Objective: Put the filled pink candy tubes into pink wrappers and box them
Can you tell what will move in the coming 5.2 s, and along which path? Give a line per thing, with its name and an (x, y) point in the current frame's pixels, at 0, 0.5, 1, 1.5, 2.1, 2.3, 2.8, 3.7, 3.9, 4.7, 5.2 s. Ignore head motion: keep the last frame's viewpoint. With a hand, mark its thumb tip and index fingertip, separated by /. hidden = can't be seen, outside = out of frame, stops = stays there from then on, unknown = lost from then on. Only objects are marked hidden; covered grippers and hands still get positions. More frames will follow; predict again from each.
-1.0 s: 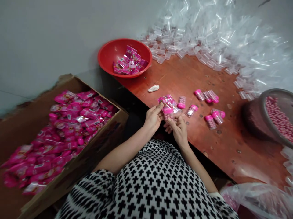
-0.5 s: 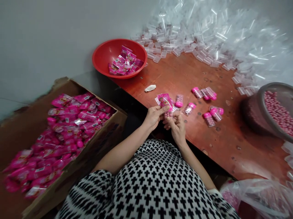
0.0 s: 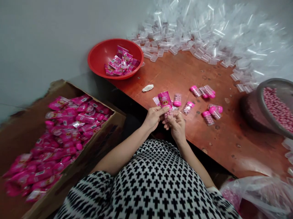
pink printed wrapper: (165, 100) (165, 101) (165, 102) (165, 103) (164, 104) (161, 105) (83, 99) hidden hidden hidden hidden
pink-capped candy tube: (177, 100) (177, 100) (177, 100) (177, 100) (177, 100) (177, 100) (177, 100) (177, 100) (177, 100) (178, 103) (167, 117)
pink printed wrapper: hidden hidden hidden hidden hidden hidden hidden (172, 105) (165, 106) (154, 108) (161, 106)
left hand: (170, 107)/(168, 113) (171, 109)/(167, 113) (170, 108)/(166, 114) (171, 110)/(166, 118) (168, 112)/(166, 118) (165, 110)/(165, 115) (97, 109)/(107, 107) (170, 111)/(169, 103) (166, 112)/(166, 114) (154, 104)/(154, 107) (161, 104)/(161, 108)
right hand: (168, 116)/(171, 117) (167, 117)/(171, 118) (167, 117)/(170, 118) (168, 117)/(170, 118) (167, 118)/(169, 117) (166, 120)/(167, 117) (165, 115)/(167, 115) (175, 107)/(178, 104) (169, 111)/(173, 108) (176, 107)/(176, 109) (165, 119)/(166, 123)

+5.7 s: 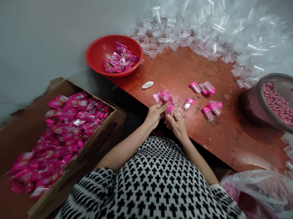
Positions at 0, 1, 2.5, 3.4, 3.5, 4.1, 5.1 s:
pink-capped candy tube: (169, 111) (167, 111) (163, 111) (159, 113) (161, 112) (162, 110) hidden
pink printed wrapper: (167, 101) (164, 101) (160, 100) (157, 101) (157, 100) (160, 104) hidden
left hand: (170, 105)/(168, 108) (167, 105)/(165, 110) (163, 104)/(163, 108) (160, 106)/(162, 110) (160, 103)/(161, 108) (167, 111)/(166, 115) (161, 100)/(162, 96)
right hand: (167, 115)/(167, 117) (171, 115)/(172, 111) (166, 116)/(170, 117) (169, 109)/(169, 107) (163, 116)/(164, 113) (165, 115)/(167, 115) (166, 112)/(167, 116)

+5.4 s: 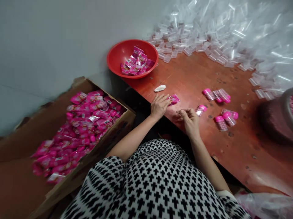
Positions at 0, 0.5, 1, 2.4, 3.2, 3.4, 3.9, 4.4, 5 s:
pink-capped candy tube: (201, 110) (201, 110) (201, 110) (201, 110) (180, 119) (179, 118) (182, 117) (183, 117) (183, 118)
pink printed wrapper: hidden hidden hidden (179, 118) (172, 108) (175, 106) (181, 104) (182, 104) (184, 104)
left hand: (170, 103)/(171, 100) (168, 99)/(170, 98) (162, 91)/(161, 88) (181, 116)/(179, 117) (170, 102)/(169, 105) (173, 102)/(173, 106) (184, 109)/(180, 110) (187, 110)/(183, 113) (188, 112)/(184, 115)
right hand: (180, 110)/(180, 112) (180, 106)/(180, 105) (178, 112)/(176, 113) (184, 111)/(185, 110) (178, 122)/(181, 120) (177, 121)/(180, 119) (180, 120)/(183, 118) (181, 118)/(183, 116) (183, 119)/(185, 118)

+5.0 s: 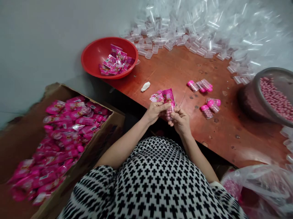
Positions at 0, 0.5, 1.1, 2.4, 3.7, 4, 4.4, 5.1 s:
pink-capped candy tube: (170, 113) (169, 110) (165, 108) hidden hidden hidden hidden hidden
pink printed wrapper: (168, 98) (164, 97) (162, 104) hidden hidden hidden hidden hidden
pink-capped candy tube: (193, 86) (193, 86) (193, 86) (193, 86) (192, 84) (190, 86) (164, 96) (161, 112)
pink printed wrapper: hidden hidden hidden (157, 101) (150, 102) (152, 100) (153, 99) (151, 102)
left hand: (173, 105)/(170, 110) (171, 105)/(169, 109) (169, 111)/(167, 115) (158, 102)/(157, 95) (151, 104)/(149, 106) (154, 101)/(152, 103) (155, 101)/(152, 105) (150, 97)/(149, 102)
right hand: (170, 113)/(172, 112) (169, 113)/(172, 111) (168, 112)/(170, 112) (161, 97)/(166, 92) (189, 85)/(191, 85) (191, 88)/(193, 89) (159, 99)/(162, 99) (158, 114)/(160, 114)

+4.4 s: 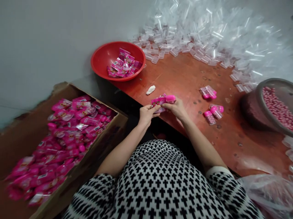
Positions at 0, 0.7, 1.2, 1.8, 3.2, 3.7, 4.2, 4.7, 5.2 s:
pink-capped candy tube: (170, 100) (167, 116) (169, 115) (170, 115) (168, 115) (148, 110) hidden hidden hidden
pink printed wrapper: (158, 103) (156, 105) (164, 104) (167, 102) (166, 105) (151, 111) hidden hidden hidden
pink printed wrapper: hidden hidden hidden hidden hidden hidden hidden (167, 101) (170, 110)
left hand: (161, 105)/(157, 108) (156, 100)/(155, 106) (167, 104)/(164, 108) (172, 109)/(168, 114) (171, 112)/(169, 116) (159, 116)/(158, 119) (162, 107)/(161, 100) (166, 108)/(168, 103) (172, 112)/(170, 113)
right hand: (164, 103)/(167, 103) (164, 118)/(165, 117) (166, 115)/(166, 118) (166, 115)/(167, 117) (171, 117)/(171, 115) (158, 113)/(160, 114) (170, 109)/(170, 113) (170, 103)/(174, 100) (187, 109)/(187, 107)

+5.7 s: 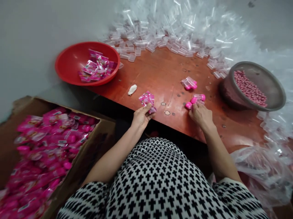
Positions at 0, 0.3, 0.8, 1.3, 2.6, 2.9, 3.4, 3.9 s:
pink-capped candy tube: (191, 108) (167, 112) (155, 113) (156, 113) (156, 113) (147, 117) (139, 128) (143, 121)
pink printed wrapper: (150, 109) (149, 106) (149, 103) (152, 100) (153, 101) (141, 107) (134, 116) (139, 118)
left hand: (152, 103)/(150, 107) (146, 102)/(147, 104) (150, 101)/(150, 105) (155, 105)/(154, 110) (154, 107)/(156, 113) (145, 113)/(149, 117) (137, 123)/(141, 126) (145, 125)/(144, 131)
right hand: (190, 109)/(192, 108) (166, 113)/(166, 116) (154, 115)/(156, 118) (154, 114)/(155, 117) (155, 113)/(155, 117) (144, 119)/(148, 123) (141, 129)/(142, 130) (144, 125)/(152, 121)

